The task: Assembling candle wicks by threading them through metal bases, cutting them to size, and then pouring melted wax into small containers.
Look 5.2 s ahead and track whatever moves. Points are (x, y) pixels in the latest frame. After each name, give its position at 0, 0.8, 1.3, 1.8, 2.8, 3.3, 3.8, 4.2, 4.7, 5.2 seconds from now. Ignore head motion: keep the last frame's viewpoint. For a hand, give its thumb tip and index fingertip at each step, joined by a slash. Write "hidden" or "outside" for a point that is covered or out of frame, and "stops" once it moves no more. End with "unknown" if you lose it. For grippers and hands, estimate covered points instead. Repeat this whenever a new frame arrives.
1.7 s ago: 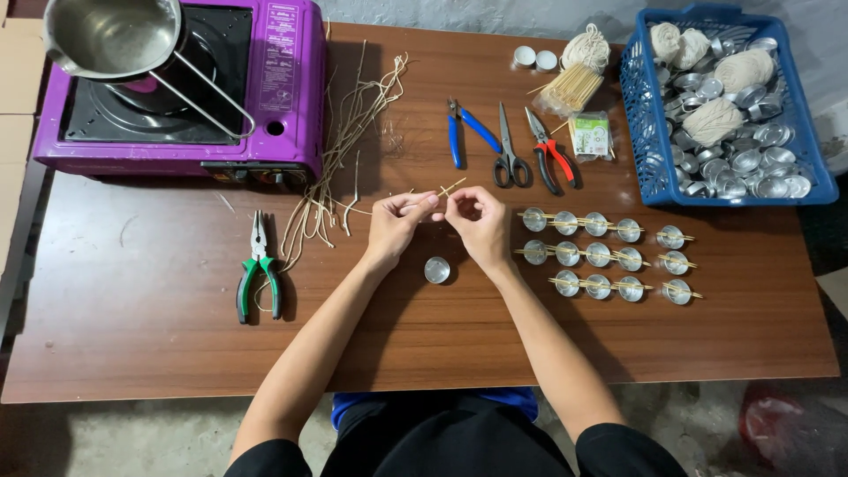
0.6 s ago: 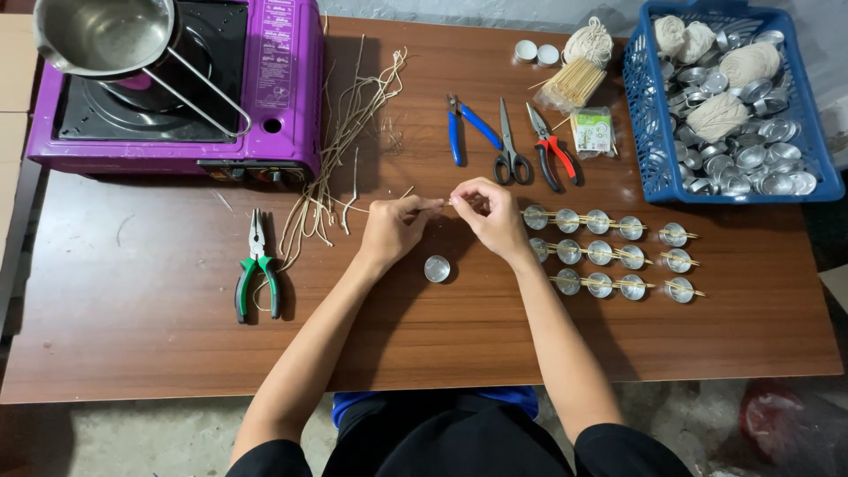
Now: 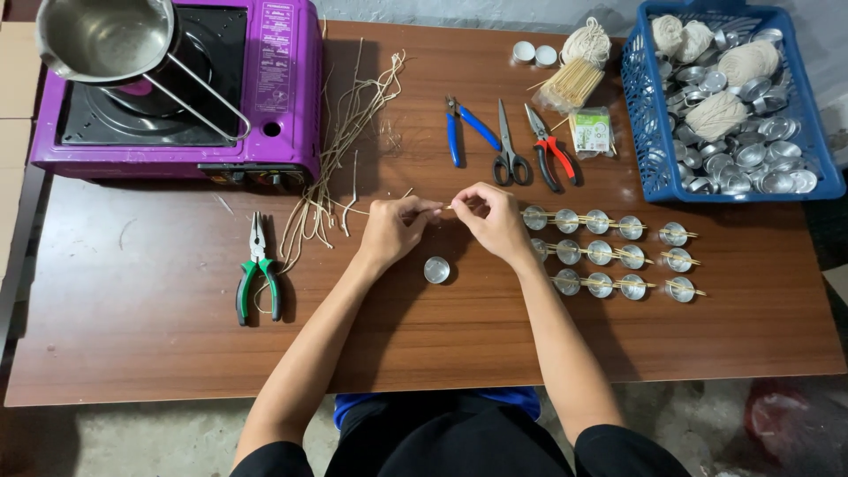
wick clamped in wooden sticks: (445, 207) (441, 201) (441, 206) (440, 209) (437, 205) (440, 202) (440, 246) (437, 269) stops
left hand: (436, 213)/(441, 209) (435, 203)/(434, 203) (435, 202)/(435, 214) (436, 204)/(439, 216) (434, 209)/(433, 207) (434, 207)/(429, 203) (417, 259)/(418, 250) (418, 274)/(420, 266) (423, 280)/(422, 269) (425, 282)/(422, 265)
right hand: (454, 205)/(455, 202) (448, 202)/(446, 199) (446, 204)/(444, 201) (448, 207)/(445, 203) (442, 206)/(436, 200) (449, 207)/(442, 196) (456, 246)/(452, 246) (455, 270)/(451, 271) stops

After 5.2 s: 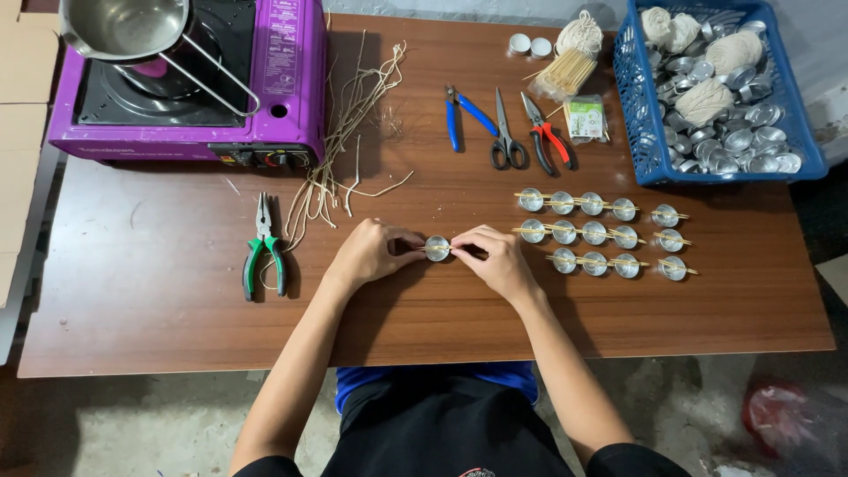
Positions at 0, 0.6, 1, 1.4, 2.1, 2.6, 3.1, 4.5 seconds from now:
wick clamped in wooden sticks: (437, 248) (436, 248) (464, 255) (531, 259) stops
small metal tealight cup: (437, 248) (438, 248) (465, 253) (533, 259) stops
metal tealight cup with wick and sticks: (531, 200) (531, 200) (531, 200) (531, 200) (531, 200) (531, 200) (531, 200) (424, 206)
left hand: (425, 259)/(422, 243) (415, 266)/(416, 238) (414, 265)/(418, 240) (415, 265)/(418, 240) (414, 266)/(419, 242) (415, 265)/(419, 242) (419, 259)/(422, 238) (383, 193)/(383, 188)
right hand: (455, 249)/(452, 246) (438, 266)/(440, 232) (465, 269)/(466, 244) (530, 274)/(535, 248) (525, 274)/(533, 251) (529, 277)/(536, 250) (542, 249)/(547, 230) (439, 219)/(423, 197)

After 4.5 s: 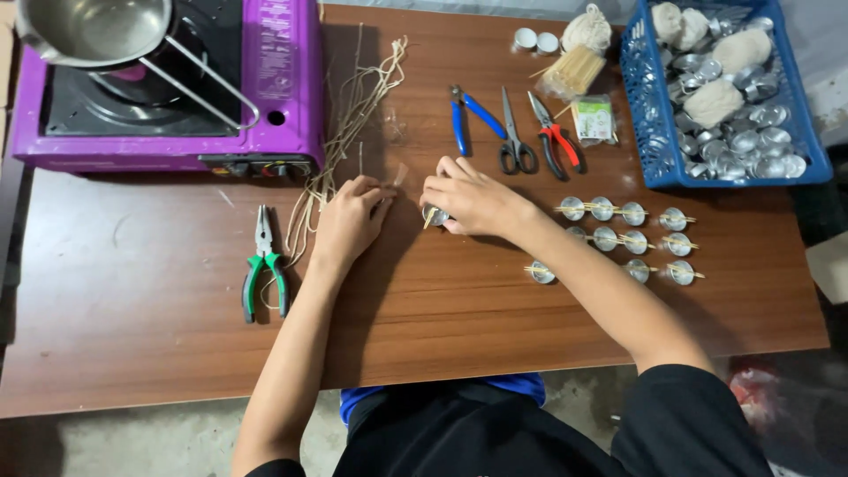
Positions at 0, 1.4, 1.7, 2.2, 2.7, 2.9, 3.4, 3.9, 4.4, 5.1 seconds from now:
metal tealight cup with wick and sticks: (435, 213) (404, 213) stops
steel pouring pot with wire handle: (95, 23) (95, 23) (95, 23) (95, 23) (95, 23) (95, 23) (95, 23) (95, 23) (111, 14) outside
left hand: (392, 201)/(392, 197) (399, 237)/(388, 189) (399, 235)/(391, 186) (398, 232)/(391, 185) (399, 232)/(394, 186) (398, 234)/(393, 188) (383, 229)/(380, 182) (290, 227)/(273, 215) (214, 224)/(209, 226) (218, 220)/(210, 222)
right hand: (450, 226)/(434, 205) (403, 243)/(402, 189) (405, 235)/(405, 190) (403, 231)/(406, 188) (404, 234)/(405, 187) (404, 239)/(407, 188) (408, 232)/(415, 180) (295, 105)/(304, 86) (158, 86)/(175, 104) (141, 52)/(173, 69)

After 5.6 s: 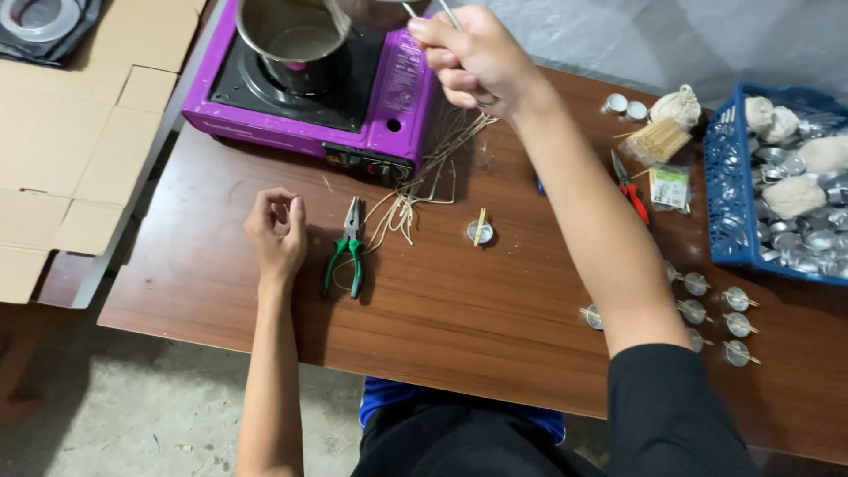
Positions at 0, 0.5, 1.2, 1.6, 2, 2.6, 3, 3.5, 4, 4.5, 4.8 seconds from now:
metal tealight cup with wick and sticks: (480, 232) (480, 232) (481, 232) (479, 223) (483, 205) (483, 199) (482, 199) (476, 197) stops
steel pouring pot with wire handle: (378, 9) (562, 95) (609, 178) (607, 191) (597, 196) (576, 189) (563, 183) (551, 180) (544, 177) stops
left hand: (293, 200)/(295, 200) (455, 277)/(448, 229) (480, 252)/(467, 219) (480, 241)/(458, 219) (484, 224)/(462, 202) (484, 220)/(463, 195) (483, 218)/(464, 194) (478, 217)/(460, 191) stops
right hand: (408, 26)/(435, 49) (580, 160)/(578, 175) (616, 241)/(617, 252) (614, 253)/(616, 266) (597, 256)/(597, 271) (567, 247)/(567, 260) (553, 240)/(554, 254) (542, 237)/(543, 250) (536, 233)/(535, 245) stops

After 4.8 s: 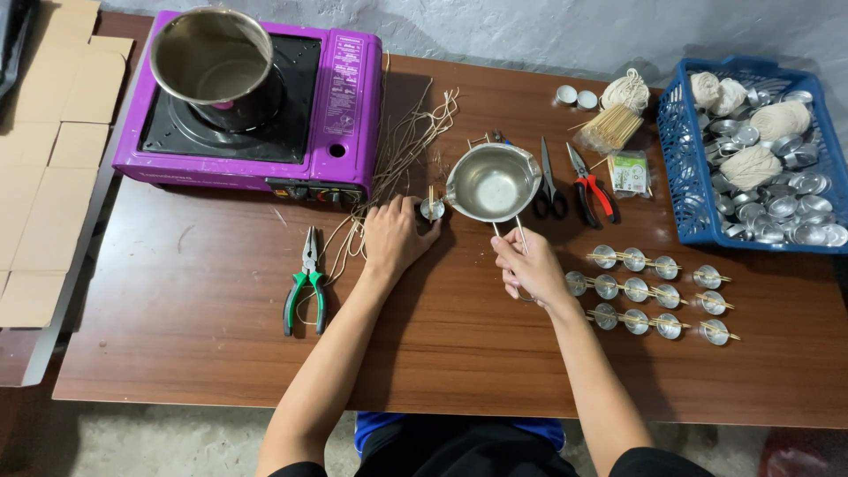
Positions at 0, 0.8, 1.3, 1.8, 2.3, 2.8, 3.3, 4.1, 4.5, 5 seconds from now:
metal tealight cup with wick and sticks: (575, 282) (575, 282) (575, 282) (575, 282) (575, 282) (575, 282) (575, 280) (427, 259) (418, 252) (423, 246)
steel pouring pot with wire handle: (493, 183) (493, 183) (494, 183) (522, 187) (636, 227) (667, 245) (662, 245) (541, 220) (499, 216) (500, 219)
left hand: (438, 227)/(416, 204) (438, 227)/(416, 204) (439, 226)/(416, 204) (436, 235)/(408, 199) (525, 289)/(529, 252) (560, 300)/(568, 263) (564, 296)/(570, 267) (428, 277)/(410, 253) (426, 269)/(397, 255) (438, 273)/(401, 249)
right hand: (494, 240)/(495, 252) (494, 240)/(496, 251) (496, 239)/(497, 251) (532, 244)/(533, 257) (641, 300)/(640, 312) (672, 318)/(669, 329) (667, 315)/(662, 326) (559, 287)/(561, 299) (517, 278)/(519, 291) (511, 277)/(515, 290)

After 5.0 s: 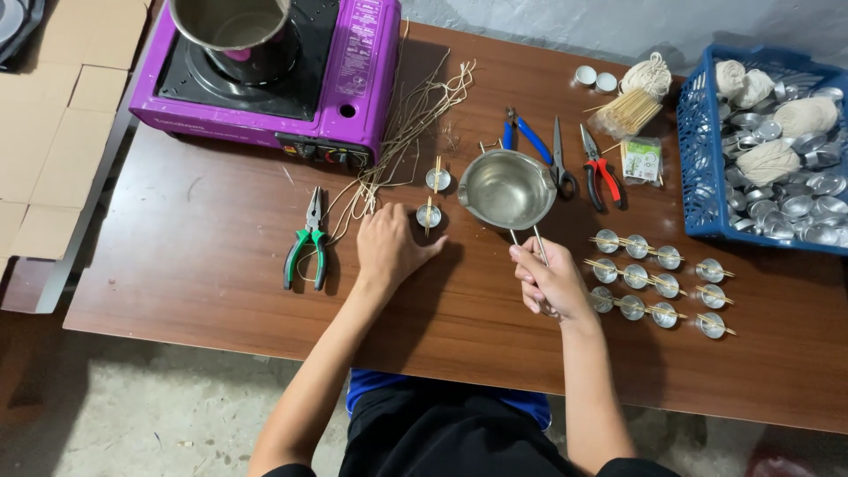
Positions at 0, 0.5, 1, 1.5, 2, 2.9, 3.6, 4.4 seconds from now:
left hand: (440, 243)/(406, 216) (424, 253)/(420, 195) (430, 250)/(427, 195) (431, 251)/(425, 198) (431, 251)/(422, 198) (411, 233)/(404, 199) stops
right hand: (512, 249)/(515, 262) (510, 252)/(513, 265) (509, 251)/(512, 265) (509, 253)/(512, 265) (509, 252)/(511, 266) (493, 250)/(497, 264) stops

